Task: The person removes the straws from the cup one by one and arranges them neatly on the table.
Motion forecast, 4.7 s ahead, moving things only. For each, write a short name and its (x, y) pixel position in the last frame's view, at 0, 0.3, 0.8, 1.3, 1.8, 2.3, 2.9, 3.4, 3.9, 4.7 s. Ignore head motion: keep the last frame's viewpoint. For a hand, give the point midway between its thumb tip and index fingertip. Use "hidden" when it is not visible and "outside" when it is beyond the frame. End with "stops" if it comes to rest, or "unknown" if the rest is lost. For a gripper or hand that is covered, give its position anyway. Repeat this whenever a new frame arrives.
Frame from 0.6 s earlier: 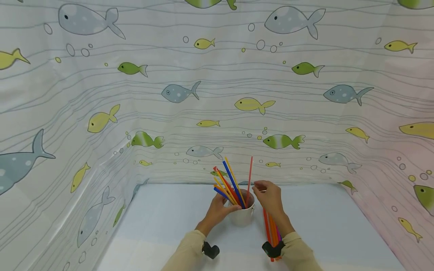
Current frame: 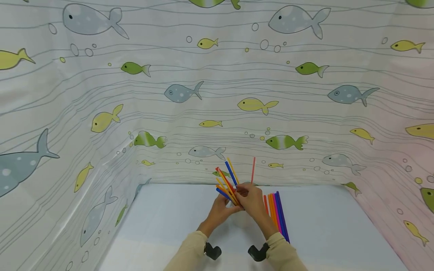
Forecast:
thick red straw: (231, 189) (232, 188) (232, 189) (234, 187) (242, 175) (264, 162) (286, 183) (289, 207) (290, 220) (288, 224)
right hand: (232, 191) (229, 191) (229, 191) (230, 189) (238, 174) (261, 164) (283, 181) (285, 201) (286, 213) (284, 217)

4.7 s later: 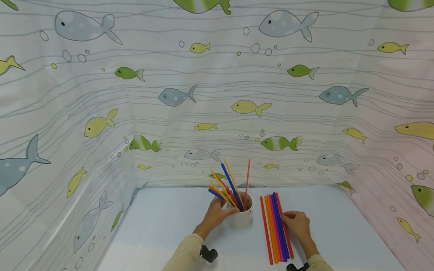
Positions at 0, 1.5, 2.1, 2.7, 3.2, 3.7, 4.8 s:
thick orange straw: (227, 192) (227, 191) (229, 193) (228, 199) (228, 199) (235, 196) (277, 187)
right hand: (281, 217) (225, 194) (221, 197) (221, 198) (221, 198) (223, 189) (272, 179)

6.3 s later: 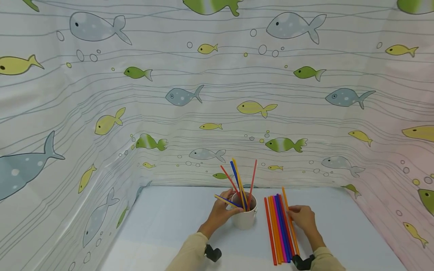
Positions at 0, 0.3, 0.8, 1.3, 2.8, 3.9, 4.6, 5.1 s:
thick blue straw: (231, 202) (231, 202) (231, 202) (231, 202) (230, 201) (232, 200) (243, 187) (274, 180)
right hand: (286, 212) (286, 214) (286, 216) (286, 216) (229, 200) (226, 201) (240, 183) (267, 175)

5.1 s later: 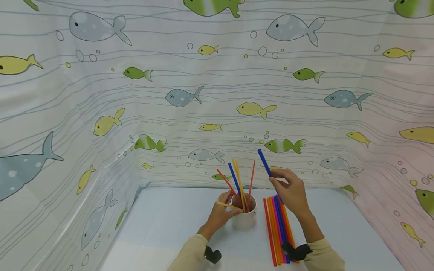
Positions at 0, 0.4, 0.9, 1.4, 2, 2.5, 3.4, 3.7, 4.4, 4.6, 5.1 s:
thick blue straw: (274, 181) (292, 196) (295, 215) (293, 222) (294, 224) (294, 228) stops
right hand: (267, 176) (287, 188) (289, 205) (288, 213) (288, 216) (289, 216) (241, 186) (234, 189) (231, 191) (231, 192) (233, 183)

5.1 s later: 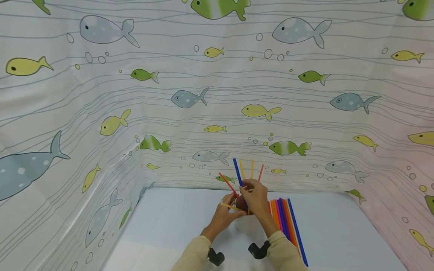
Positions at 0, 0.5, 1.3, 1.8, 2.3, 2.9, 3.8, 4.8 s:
thick blue straw: (241, 185) (253, 168) (294, 197) (302, 220) (302, 230) stops
right hand: (237, 185) (250, 168) (290, 187) (298, 211) (297, 221) (296, 223) (249, 212) (240, 203)

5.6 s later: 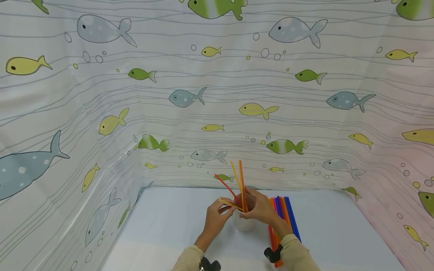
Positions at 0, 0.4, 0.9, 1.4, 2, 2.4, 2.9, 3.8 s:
thin yellow straw: (233, 206) (233, 203) (221, 183) (209, 184) (212, 212) (212, 221) (211, 228) (212, 230)
left hand: (231, 207) (229, 203) (216, 179) (205, 178) (209, 201) (209, 212) (210, 217) (209, 218)

